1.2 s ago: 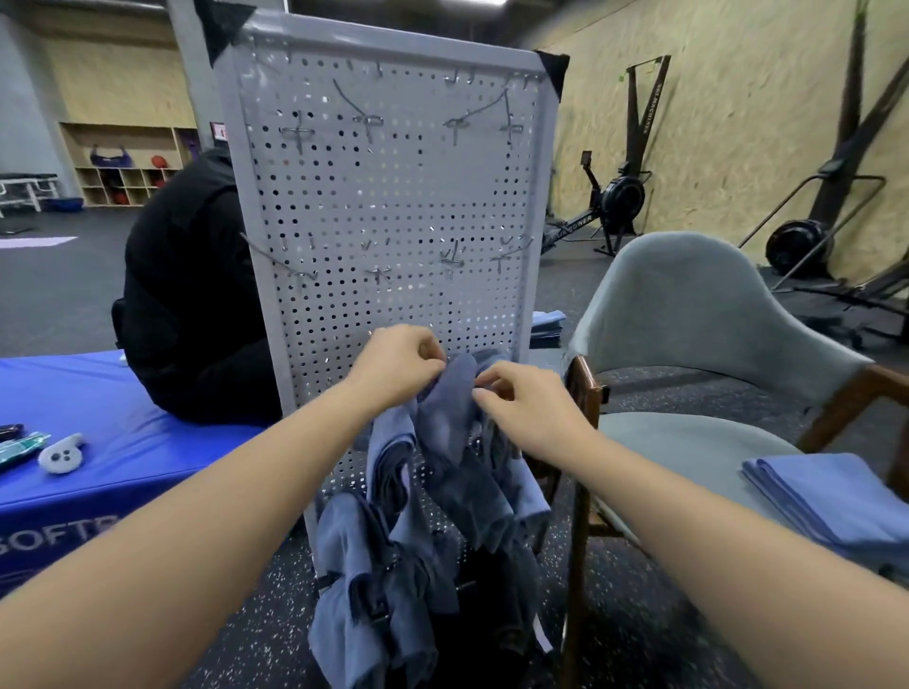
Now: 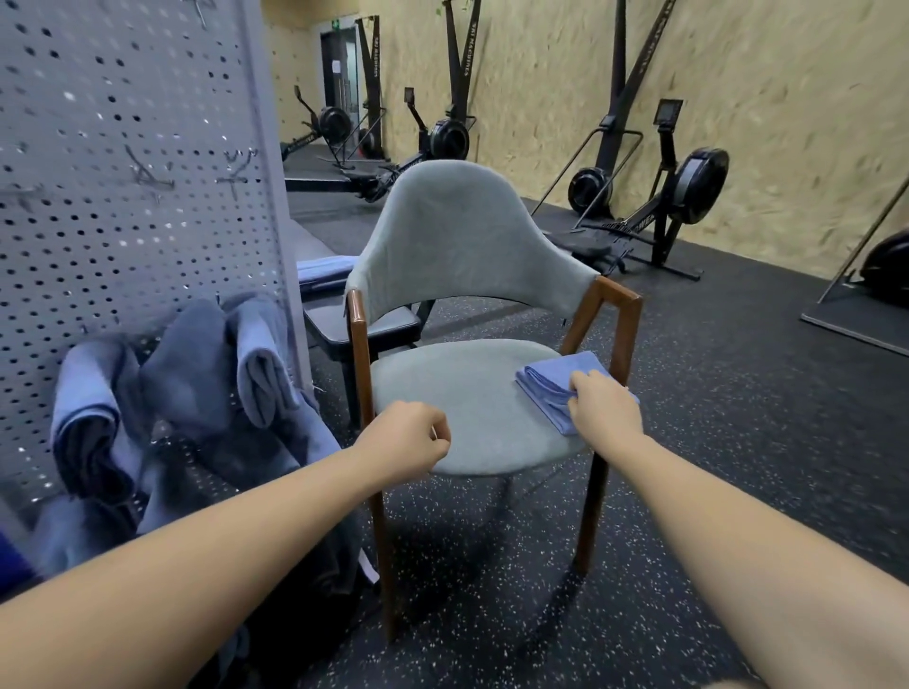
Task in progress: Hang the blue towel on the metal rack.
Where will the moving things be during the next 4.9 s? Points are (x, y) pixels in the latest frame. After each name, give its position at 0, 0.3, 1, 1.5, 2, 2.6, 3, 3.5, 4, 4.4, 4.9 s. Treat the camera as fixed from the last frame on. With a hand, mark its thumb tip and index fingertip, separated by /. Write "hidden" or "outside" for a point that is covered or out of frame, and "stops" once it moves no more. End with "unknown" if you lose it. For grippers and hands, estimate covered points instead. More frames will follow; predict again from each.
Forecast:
folded blue towel: (560, 384) (552, 392) (432, 436) (421, 450) (402, 423) (40, 513) outside outside outside outside outside
left hand: (437, 437)/(441, 447) (440, 436)/(446, 443) (405, 405)/(393, 408) (412, 430)/(400, 412) (355, 375)/(361, 401) (78, 401)/(104, 420) outside outside outside outside outside
right hand: (585, 397)/(584, 401) (581, 397)/(581, 402) (481, 412)/(483, 411) (430, 406)/(456, 400) (425, 384)/(447, 382) (118, 472)/(176, 447) outside/(30, 461) outside outside outside outside/(7, 468)

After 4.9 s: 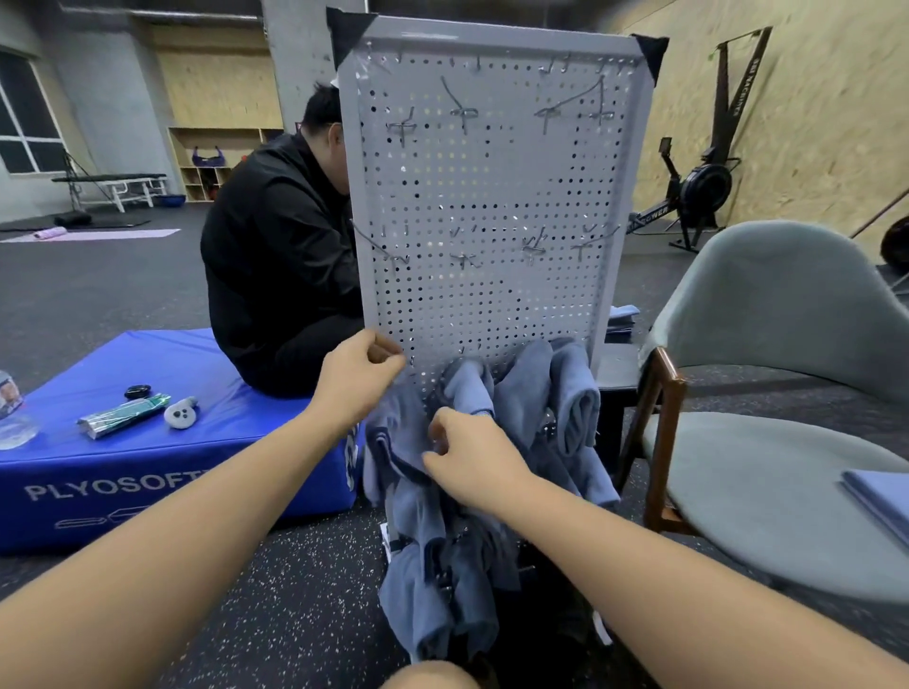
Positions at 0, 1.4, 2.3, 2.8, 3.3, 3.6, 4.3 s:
folded blue towel: (396, 433) (423, 438) stops
folded blue towel: (882, 501) outside outside (888, 540) (816, 574) (770, 580) (710, 288)
left hand: (397, 361)/(399, 359) (725, 517)/(720, 514) (737, 466)/(711, 401) (746, 489)/(743, 467) (749, 518)/(715, 507) (758, 500)/(684, 482) (639, 260)/(633, 269)
right hand: (433, 452)/(437, 441) outside (850, 500)/(858, 513) (816, 505)/(832, 518) (779, 506)/(756, 460) (745, 492)/(725, 477) (703, 255)/(701, 263)

